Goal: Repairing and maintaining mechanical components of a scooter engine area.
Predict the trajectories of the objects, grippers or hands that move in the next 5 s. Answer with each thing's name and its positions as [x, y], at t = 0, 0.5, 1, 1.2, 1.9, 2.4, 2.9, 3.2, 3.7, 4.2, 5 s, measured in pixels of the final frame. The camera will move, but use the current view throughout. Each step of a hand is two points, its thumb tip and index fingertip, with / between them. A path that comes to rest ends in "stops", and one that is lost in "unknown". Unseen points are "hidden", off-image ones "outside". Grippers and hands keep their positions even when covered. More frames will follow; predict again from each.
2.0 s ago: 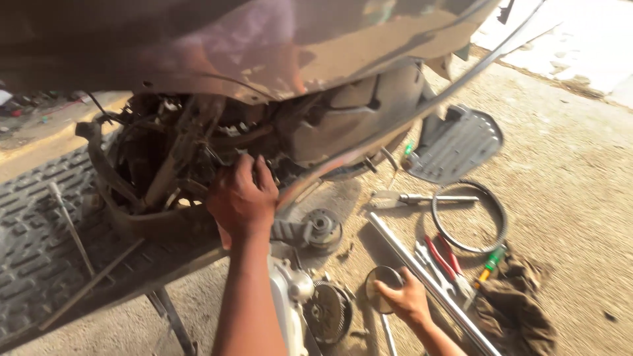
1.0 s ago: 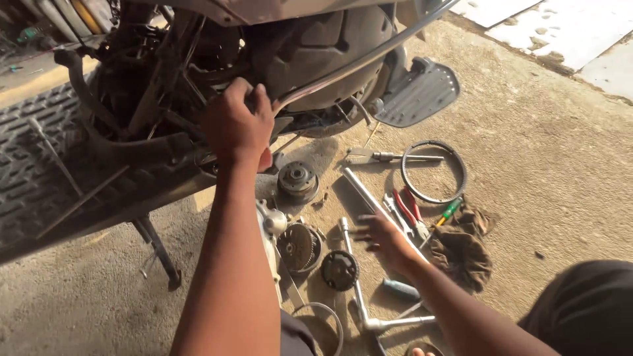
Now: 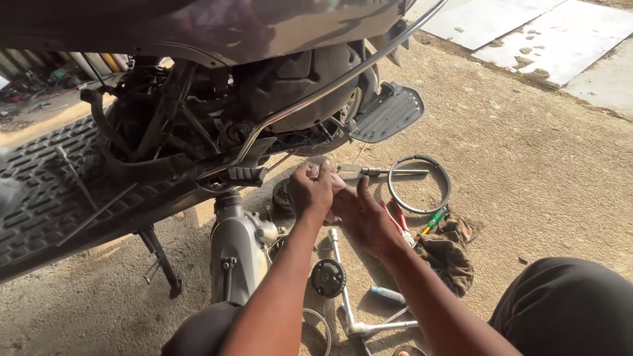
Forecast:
pink cloth rag: [334, 186] [339, 185] [340, 200] [339, 192] [318, 190] [329, 191] [349, 205] [340, 184] [323, 198] [338, 189] [263, 116]
left hand: [328, 160]/[323, 176] [318, 156]/[333, 173] [342, 176]/[344, 182] [346, 183]/[344, 183] [309, 183]/[306, 182] [315, 166]/[317, 177] [345, 177]/[338, 191] [355, 178]/[343, 178] [312, 179]/[317, 187] [342, 179]/[345, 193] [269, 114]/[266, 118]
right hand: [367, 176]/[320, 177] [330, 191]/[328, 183] [336, 192]/[348, 194] [344, 194]/[350, 199] [315, 218]/[317, 169] [330, 201]/[328, 170] [347, 203]/[353, 197] [359, 188]/[345, 178] [345, 209]/[335, 180] [345, 210]/[339, 188] [359, 179]/[358, 180]

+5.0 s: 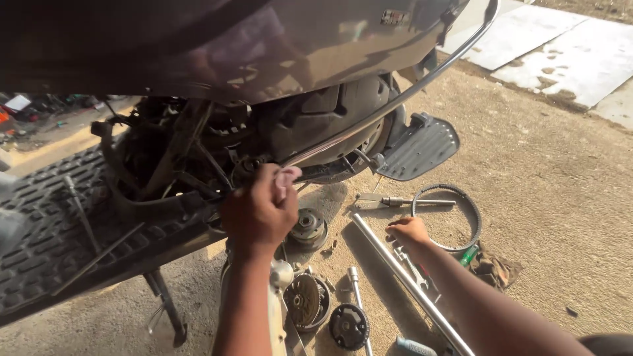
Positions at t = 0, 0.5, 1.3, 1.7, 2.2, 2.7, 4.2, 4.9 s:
pink cloth rag: [286, 181] [300, 199] [312, 213] [315, 210] [191, 172] [211, 189] stops
long green-handled screwdriver: [379, 183] [379, 183] [396, 184] [407, 259] hidden hidden [310, 266] hidden
left hand: [292, 180]/[289, 183] [297, 196]/[294, 196] [311, 206]/[305, 208] [315, 204]/[306, 209] [196, 169]/[178, 171] [216, 181]/[200, 182] [222, 182]/[207, 185] [223, 182]/[207, 185]
right hand: [389, 230]/[387, 230] [381, 201]/[379, 194] [403, 200]/[400, 193] [356, 244]/[356, 245] [377, 293]/[380, 293] [346, 260]/[341, 263] [277, 213]/[284, 200] [277, 197]/[281, 195]

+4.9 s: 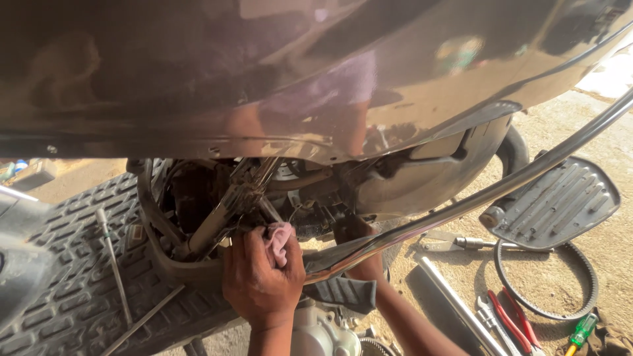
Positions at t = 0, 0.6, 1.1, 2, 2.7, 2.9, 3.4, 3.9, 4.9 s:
long green-handled screwdriver: hidden hidden hidden [389, 297] [426, 269] [386, 281] [355, 308] [375, 301] [370, 303]
left hand: [288, 229]/[268, 233] [287, 228]/[267, 231] [284, 228]/[266, 230] [285, 228]/[265, 244] [280, 236]/[261, 254] stops
right hand: [335, 231]/[338, 228] [337, 233]/[342, 229] [342, 240]/[347, 229] [369, 248]/[359, 227] [384, 258]/[369, 260] [359, 262]/[348, 255] [325, 285]/[324, 270] [330, 281]/[332, 262] [338, 283]/[339, 258]

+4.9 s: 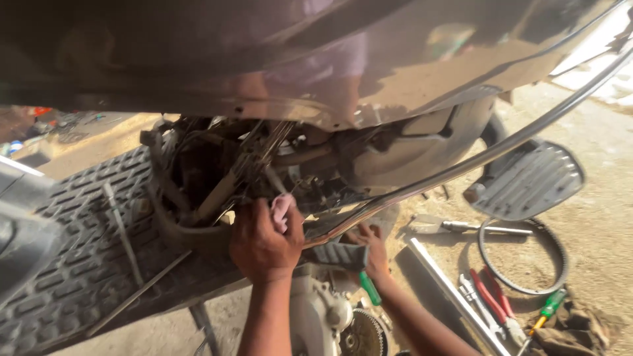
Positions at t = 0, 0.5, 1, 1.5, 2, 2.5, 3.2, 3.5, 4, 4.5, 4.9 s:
long green-handled screwdriver: [362, 274] [364, 289] [401, 278] [391, 299] [405, 291] [400, 277] [407, 268] [399, 260] [429, 264] [403, 292] [403, 292]
round metal clutch pulley assembly: [358, 254] [358, 254] [358, 254] [358, 254] [358, 254] [358, 254] [358, 254] [358, 254] [358, 254] [358, 254] [354, 241]
right hand: [333, 256]/[334, 235] [344, 264]/[335, 236] [380, 255]/[375, 231] [374, 278]/[369, 264] [384, 266]/[379, 257] [381, 259]/[375, 255] [391, 247]/[386, 239] [384, 242]/[378, 236] [411, 246]/[398, 249] [425, 287]/[423, 256] [361, 256]/[365, 225]

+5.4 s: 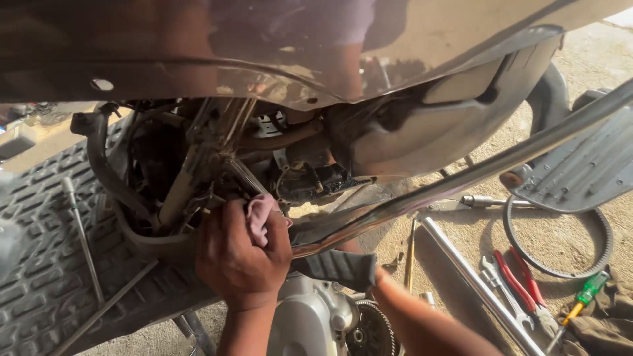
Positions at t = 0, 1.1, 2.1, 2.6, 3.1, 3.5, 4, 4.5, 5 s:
pink cloth rag: [260, 218] [258, 230] [250, 231] [253, 224] stops
long green-handled screwdriver: [409, 267] [432, 340] outside [488, 347] [447, 327] [457, 325] [477, 296] [474, 305] [491, 308]
round metal clutch pulley assembly: [344, 252] hidden hidden [320, 247] stops
left hand: [269, 206]/[253, 212] [267, 219]/[251, 231] [258, 220]/[241, 233] [262, 213]/[247, 227] stops
right hand: [325, 241]/[329, 227] [407, 305]/[422, 305] [388, 251]/[383, 230] [382, 240]/[369, 211] [355, 240]/[342, 215] [368, 236]/[356, 209] [389, 225]/[377, 203] [386, 226]/[375, 199] [402, 223]/[392, 197]

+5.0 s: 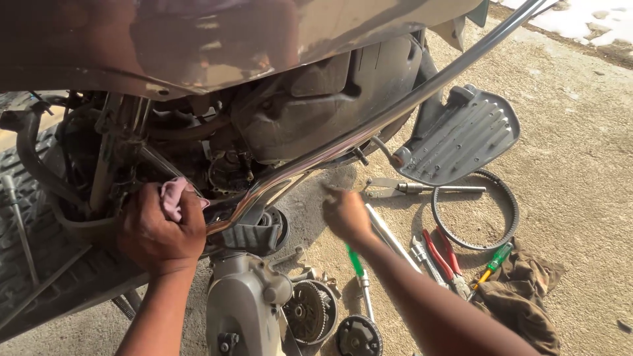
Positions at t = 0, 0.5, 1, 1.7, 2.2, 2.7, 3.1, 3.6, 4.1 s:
long green-handled screwdriver: [348, 245] [323, 256] [364, 232] [352, 246] [341, 249] [340, 245] [310, 239] [326, 326] [300, 260]
right hand: [327, 202]/[320, 180] [293, 210]/[283, 190] [352, 189]/[354, 177] [322, 203]/[310, 184] [312, 203]/[298, 183] [315, 198]/[303, 178] [291, 203]/[282, 176] [293, 277]/[296, 270] [281, 267]/[281, 252]

